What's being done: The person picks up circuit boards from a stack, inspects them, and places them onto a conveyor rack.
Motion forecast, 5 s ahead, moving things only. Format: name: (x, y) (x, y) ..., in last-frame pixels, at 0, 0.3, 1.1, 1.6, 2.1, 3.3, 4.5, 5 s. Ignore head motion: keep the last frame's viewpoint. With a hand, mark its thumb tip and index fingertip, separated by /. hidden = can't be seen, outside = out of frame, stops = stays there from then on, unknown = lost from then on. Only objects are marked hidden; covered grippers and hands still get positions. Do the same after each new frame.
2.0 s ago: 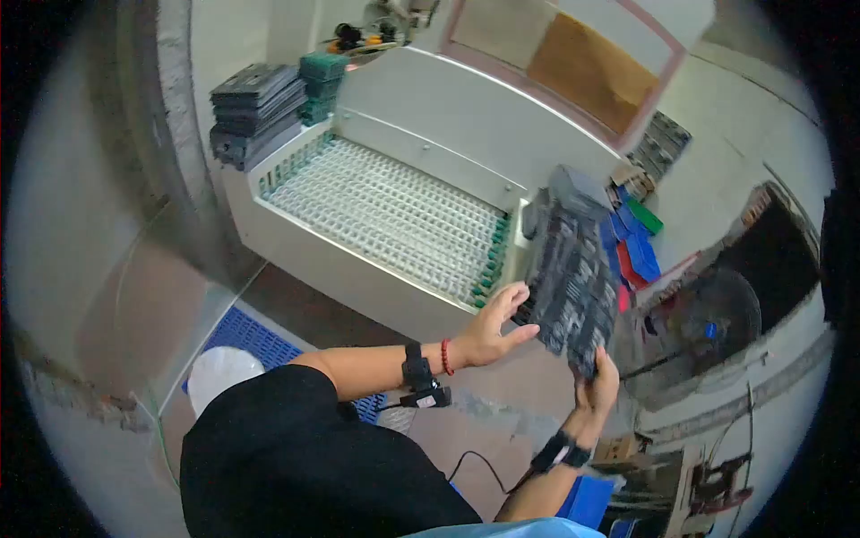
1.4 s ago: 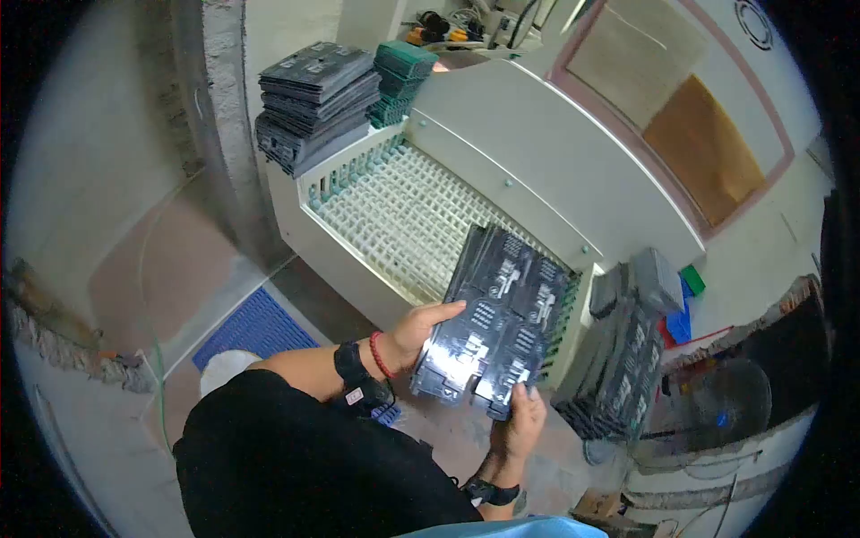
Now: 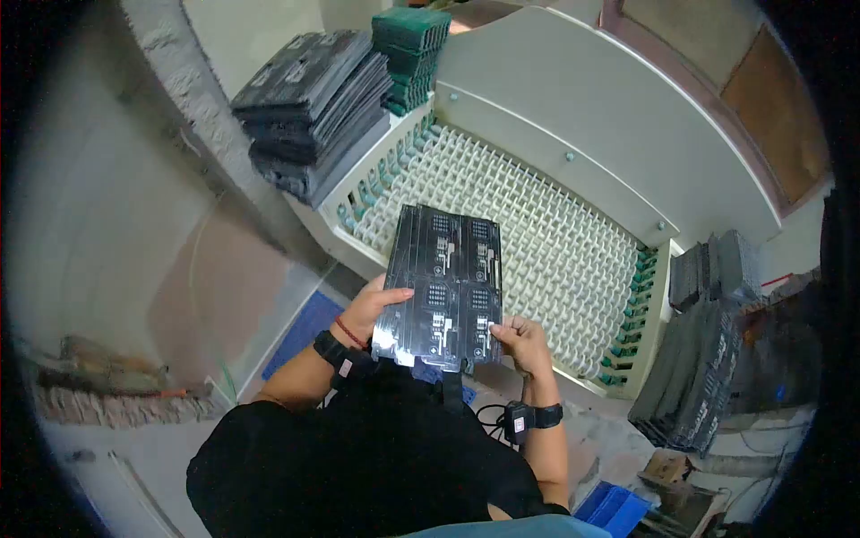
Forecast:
bunch of black circuit boards: (442, 286) (417, 224) (392, 221) (424, 231) (406, 231) (422, 240) (402, 256) (395, 247)
black circuit board panel: hidden hidden (429, 159) (438, 117) stops
black circuit board panel: hidden hidden hidden hidden (506, 209) (520, 155) stops
black circuit board panel: hidden hidden hidden hidden (543, 222) (575, 182) stops
left hand: (410, 292)/(424, 278) (388, 225)/(400, 211) (361, 231)/(377, 217) (392, 228)/(404, 216) (381, 237)/(391, 225) (388, 254)/(409, 238) (367, 259)/(385, 244) (369, 250)/(383, 239)
right hand: (495, 326)/(494, 330) (463, 274)/(464, 284) (478, 223)/(472, 232) (468, 260)/(470, 262) (580, 252)/(578, 256) (476, 282)/(479, 286) (451, 281)/(454, 291) (548, 303)/(550, 312)

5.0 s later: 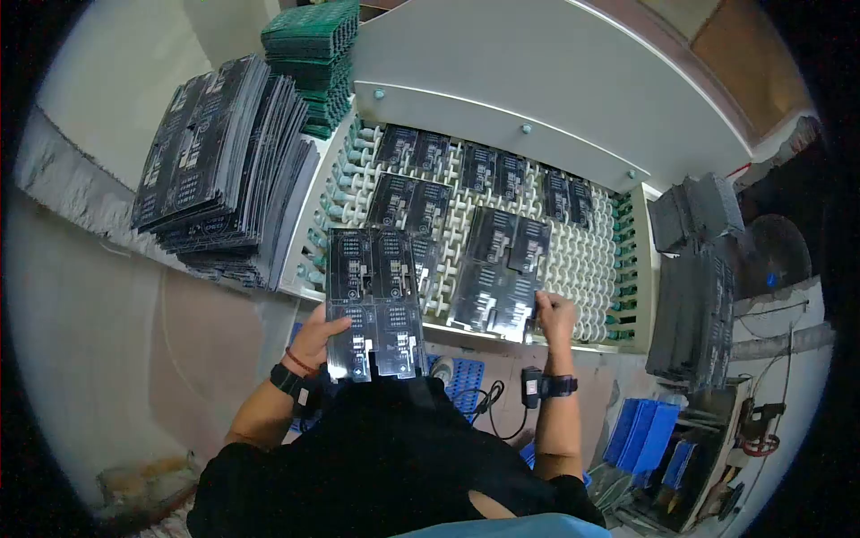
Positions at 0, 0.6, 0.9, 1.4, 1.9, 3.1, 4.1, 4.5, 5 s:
bunch of black circuit boards: (375, 303) (391, 303) (390, 304) (397, 298) (408, 297) (401, 304) (495, 304) (571, 313) (586, 311)
black circuit board panel: (489, 270) (513, 242) (513, 242) (513, 242) (510, 214) (512, 180) stops
black circuit board panel: (505, 273) (573, 272) (574, 266) (582, 202) stops
black circuit board panel: hidden hidden hidden hidden hidden hidden (382, 276) (432, 265) (432, 265)
black circuit board panel: hidden hidden hidden hidden hidden hidden (472, 302) (518, 280) (518, 280)
black circuit board panel: hidden hidden hidden hidden hidden hidden hidden (552, 305) (569, 292)
left hand: (351, 320)/(357, 295) (363, 323)/(370, 300) (360, 322)/(367, 299) (369, 315)/(376, 291) (381, 316)/(389, 290) (354, 344)/(371, 340) (335, 314)/(343, 313) (321, 311)/(327, 313) (337, 319)/(341, 315)
right hand: (541, 293)/(544, 298) (542, 312)/(563, 289) (546, 314)/(561, 289) (535, 312)/(544, 291) (497, 289)/(499, 264) (437, 356)/(442, 361) (523, 355)/(526, 360) (589, 354)/(589, 359) (606, 365)/(604, 365)

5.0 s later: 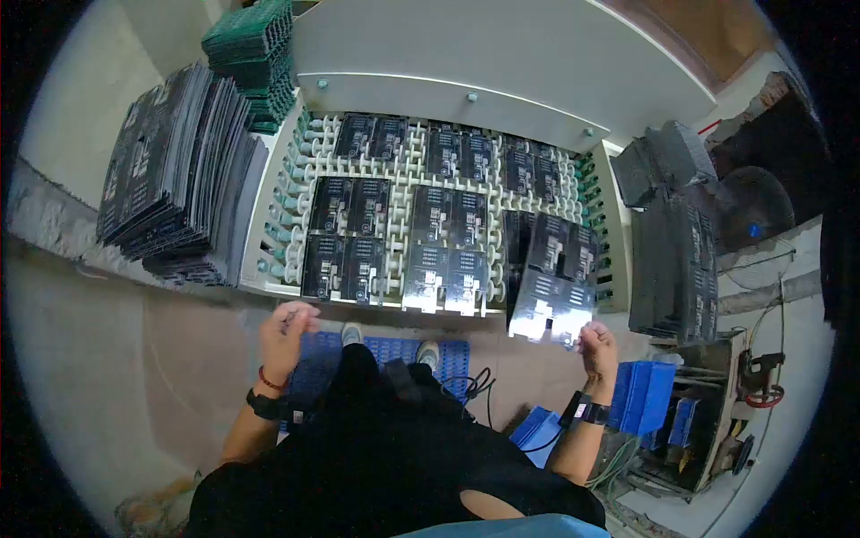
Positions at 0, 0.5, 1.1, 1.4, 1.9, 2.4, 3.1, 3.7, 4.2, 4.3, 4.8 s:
bunch of black circuit boards: (556, 277) (421, 261) (381, 266) (390, 260) (429, 254) (475, 210) (503, 210) (435, 204) (368, 274) (369, 283) hidden
black circuit board panel: (519, 256) (519, 256) (541, 246) (527, 237) (514, 180) stops
left hand: (301, 311)/(305, 307) (370, 313)/(383, 292) (337, 323)/(347, 296) (350, 319)/(357, 296) (386, 305)/(392, 276) (416, 245)/(420, 213) (453, 246)/(458, 215) (409, 267)/(397, 230) (337, 326)/(337, 301) (336, 328)/(338, 303) (298, 308)/(306, 286)
right hand: (585, 329)/(583, 329) (494, 308)/(491, 303) (575, 287)/(576, 292) (566, 292)/(565, 294) (512, 323)/(505, 312) (448, 482)/(445, 482) (380, 435)/(383, 430) (435, 451)/(432, 448) (494, 361)/(490, 360) (464, 356)/(458, 351) (431, 315)/(426, 322)

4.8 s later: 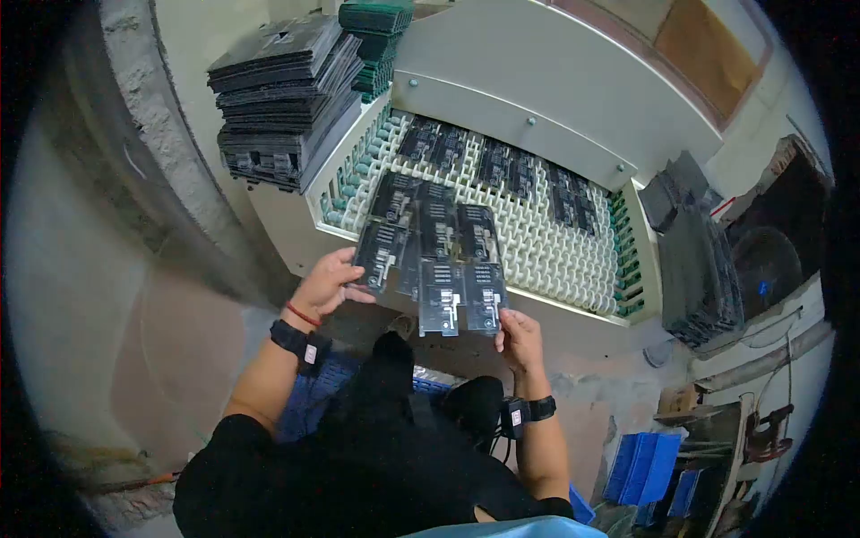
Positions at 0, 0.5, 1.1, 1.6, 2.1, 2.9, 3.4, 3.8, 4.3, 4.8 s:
black circuit board panel: (399, 233) (411, 151) stops
black circuit board panel: (461, 265) (490, 241) (507, 233) (514, 214) (514, 214) (514, 214) (514, 214) (490, 173) (491, 164) (491, 164)
bunch of black circuit boards: hidden hidden (724, 274) (729, 269) (721, 291) (491, 261) (406, 259) (402, 261) (393, 271) (405, 275)
black circuit board panel: hidden hidden hidden hidden hidden hidden (570, 219) (556, 194) stops
left hand: (364, 268)/(375, 253) (356, 250)/(334, 242) (479, 306)/(494, 278) (528, 308)/(540, 273) (715, 252)/(723, 275) (452, 265)/(459, 251) (368, 270)/(379, 258) (365, 274)/(379, 262) (357, 282)/(369, 270) (355, 283)/(382, 280)
right hand: (502, 311)/(496, 321) (560, 308)/(549, 317) (751, 335)/(752, 332) (749, 333)/(752, 332) (726, 364)/(729, 363) (548, 313)/(545, 322) (599, 264)/(608, 270) (501, 225)/(516, 208) (489, 239)/(509, 225) (447, 327)/(449, 329)

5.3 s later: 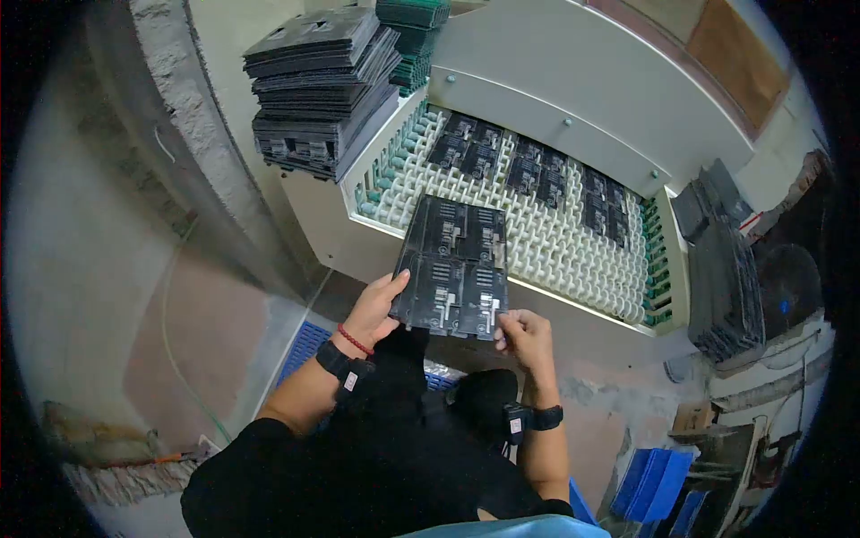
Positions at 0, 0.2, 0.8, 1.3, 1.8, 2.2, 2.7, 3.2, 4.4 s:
bunch of black circuit boards: (453, 266) (419, 273) (388, 279) (425, 251) (434, 256) (480, 263) (475, 255) (451, 272) (460, 270)
black circuit board panel: hidden (492, 274) (445, 210) (461, 171) stops
black circuit board panel: hidden hidden hidden (474, 254) (543, 205) stops
black circuit board panel: hidden hidden hidden hidden hidden hidden (602, 252) (609, 233) (604, 203)
left hand: (405, 269)/(420, 270) (366, 275)/(393, 283) (325, 293)/(352, 293) (391, 274)/(406, 269) (386, 278)/(403, 273) (436, 285)/(450, 280) (431, 270)/(445, 270) (387, 272)/(420, 282) (411, 283)/(427, 283)
right hand: (499, 317)/(497, 326) (533, 328)/(527, 331) (477, 264)/(468, 270) (522, 299)/(515, 307) (548, 291)/(556, 301) (527, 317)/(521, 324) (627, 301)/(625, 307) (603, 282)/(617, 265) (492, 330)/(493, 334)

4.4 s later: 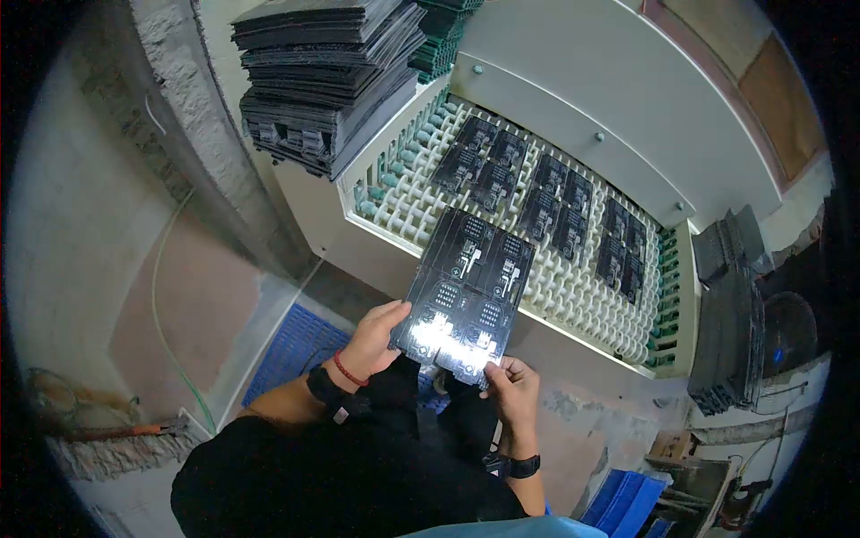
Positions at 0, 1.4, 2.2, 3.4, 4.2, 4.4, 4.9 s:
bunch of black circuit boards: (464, 293) (582, 334) (626, 355) (512, 298) (499, 285) (482, 278) (482, 284)
black circuit board panel: hidden (445, 239) (497, 173) stops
black circuit board panel: hidden (538, 281) (575, 226) stops
bunch of black circuit boards: hidden hidden hidden (755, 347) (752, 364) (750, 365) (695, 357)
left hand: (407, 303)/(425, 305) (362, 245)/(391, 254) (446, 335)/(460, 347) (441, 338)/(457, 317) (428, 325)/(444, 303) (414, 323)/(431, 302) (419, 327)/(439, 306)
right hand: (490, 363)/(490, 366) (608, 387)/(600, 388) (638, 424)/(632, 415) (755, 415)/(755, 413) (751, 421)/(748, 428) (749, 432)/(748, 426) (695, 438)/(689, 429)

